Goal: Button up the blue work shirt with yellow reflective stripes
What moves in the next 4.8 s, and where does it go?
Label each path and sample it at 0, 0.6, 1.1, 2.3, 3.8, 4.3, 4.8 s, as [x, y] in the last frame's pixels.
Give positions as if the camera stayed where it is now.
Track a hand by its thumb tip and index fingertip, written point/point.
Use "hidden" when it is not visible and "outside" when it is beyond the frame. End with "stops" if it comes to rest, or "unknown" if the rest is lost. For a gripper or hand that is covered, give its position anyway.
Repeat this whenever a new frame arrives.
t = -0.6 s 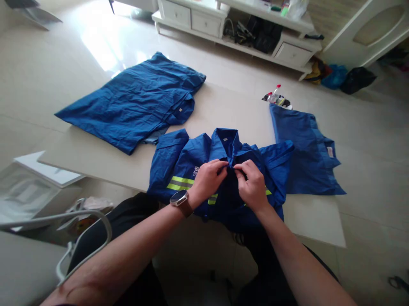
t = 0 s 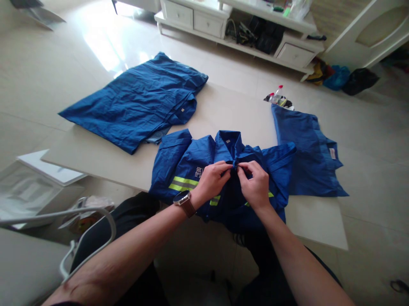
blue work shirt with yellow reflective stripes: [224, 196] [228, 195] [223, 198] [230, 149] [231, 144] stops
left hand: [229, 171]/[236, 170] [226, 166]/[231, 163] [197, 157]/[189, 143] outside [223, 199]/[224, 182] [217, 187]/[220, 187] [214, 190]/[217, 187]
right hand: [241, 167]/[237, 168] [258, 161]/[258, 161] [261, 168]/[264, 163] outside [230, 182]/[229, 173] [232, 186]/[231, 179] [230, 194]/[226, 188]

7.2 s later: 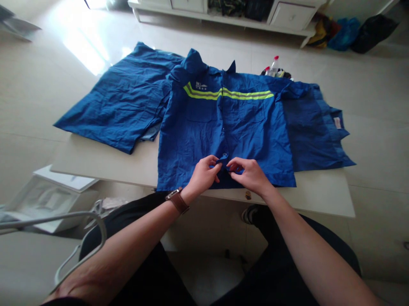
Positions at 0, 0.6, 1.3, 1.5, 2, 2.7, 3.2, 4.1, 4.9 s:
left hand: [223, 164]/[220, 165] [233, 185]/[234, 184] [228, 183]/[227, 187] [231, 181]/[229, 182] [231, 180]/[230, 180] [230, 182]/[229, 181] [229, 184]/[228, 181] [233, 177]/[231, 176] [224, 186]/[231, 194]
right hand: [232, 172]/[227, 169] [251, 155]/[251, 152] [238, 166]/[236, 164] [234, 179]/[228, 179] [231, 178]/[230, 180] [231, 177]/[229, 179] [233, 182]/[227, 177] [233, 172]/[234, 173] [228, 168]/[230, 170]

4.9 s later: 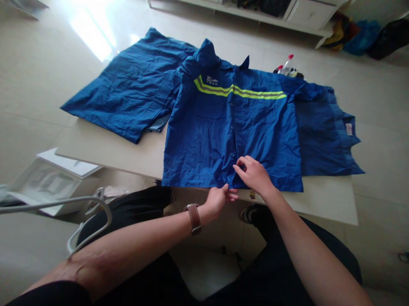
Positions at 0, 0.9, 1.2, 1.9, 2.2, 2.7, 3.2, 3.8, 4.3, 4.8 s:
blue work shirt with yellow reflective stripes: [233, 124] [233, 132] [232, 134] [229, 135] [229, 134] [226, 138] [225, 139] [227, 136] [229, 132] [229, 136]
folded plain blue shirt: [324, 133] [324, 133] [324, 133] [324, 133] [324, 133] [324, 133] [335, 139] [331, 137] [326, 126] [337, 125]
left hand: [229, 184]/[235, 192] [252, 219]/[247, 231] [231, 171]/[233, 171] [228, 168]/[230, 167] [230, 167]/[232, 163] [228, 167]/[232, 162] [228, 167]/[231, 166] [222, 165]/[226, 164] stops
right hand: [234, 166]/[236, 168] [236, 169]/[233, 165] [237, 169]/[234, 163] [237, 171]/[234, 167] [236, 169]/[235, 167] [311, 158]/[311, 152] [295, 146]/[298, 139] [294, 140]/[296, 134] [290, 124]/[298, 114] [287, 136]/[286, 134]

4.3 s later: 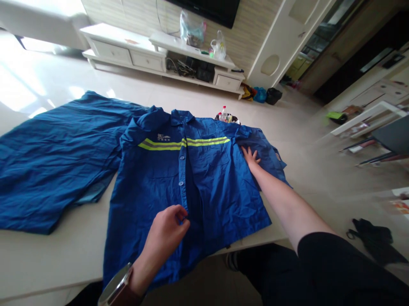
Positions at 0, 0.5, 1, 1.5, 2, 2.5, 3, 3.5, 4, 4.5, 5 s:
left hand: [186, 221]/[188, 219] [186, 224]/[190, 220] [190, 221]/[194, 217] [197, 210]/[203, 205] [203, 207]/[204, 204] [203, 208]/[202, 205] [198, 206]/[198, 203] [197, 205]/[201, 205] [200, 206]/[203, 205] [203, 206]/[198, 205] [197, 212]/[197, 205]
right hand: [239, 156]/[242, 147] [238, 173]/[237, 170] [206, 208]/[201, 203] [209, 206]/[206, 205] [213, 204]/[208, 205] [200, 215]/[200, 208] [207, 208]/[201, 204] [206, 203]/[201, 209] [203, 209]/[202, 208] [202, 209]/[200, 210] [202, 209]/[199, 209]

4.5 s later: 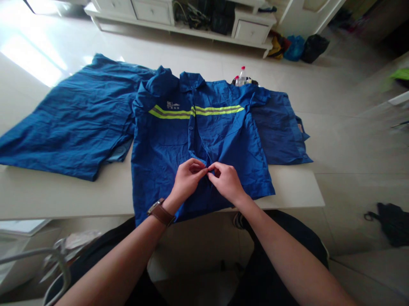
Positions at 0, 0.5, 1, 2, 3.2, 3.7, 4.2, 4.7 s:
blue work shirt with yellow reflective stripes: [197, 148] [197, 148] [198, 148] [198, 147] [195, 153] [198, 169] [195, 173] [199, 161]
left hand: [209, 170]/[205, 168] [204, 175]/[205, 169] [206, 174]/[204, 170] [210, 175]/[203, 166] [209, 197]/[210, 180] [204, 228]/[202, 208] [200, 207]/[198, 205] [197, 178]/[197, 177]
right hand: [209, 173]/[207, 173] [209, 173]/[206, 173] [211, 174]/[209, 173] [212, 169]/[214, 171] [259, 146]/[257, 147] [264, 192]/[265, 183] [238, 186]/[239, 183] [202, 181]/[204, 177]

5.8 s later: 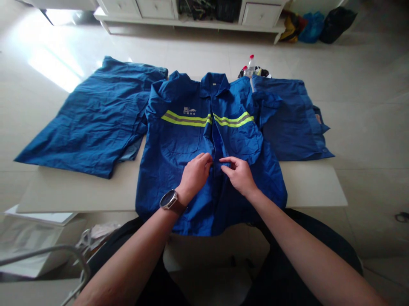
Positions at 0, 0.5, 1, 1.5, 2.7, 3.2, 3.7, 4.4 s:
blue work shirt with yellow reflective stripes: [212, 156] [212, 153] [212, 153] [214, 152] [214, 166] [208, 171] [209, 173] [210, 169]
folded plain blue shirt: [294, 121] [294, 121] [294, 121] [294, 121] [294, 121] [293, 124] [286, 124] [283, 122]
left hand: [209, 163]/[212, 164] [212, 163]/[216, 167] [217, 164]/[217, 166] [216, 166]/[216, 165] [213, 197]/[206, 200] [209, 191]/[206, 195] [210, 183]/[209, 183] [205, 179]/[208, 174]
right hand: [222, 167]/[218, 162] [217, 164]/[217, 163] [219, 165]/[218, 166] [220, 162]/[221, 165] [259, 154]/[266, 145] [270, 145]/[269, 138] [264, 139]/[268, 131] [219, 177]/[210, 176]

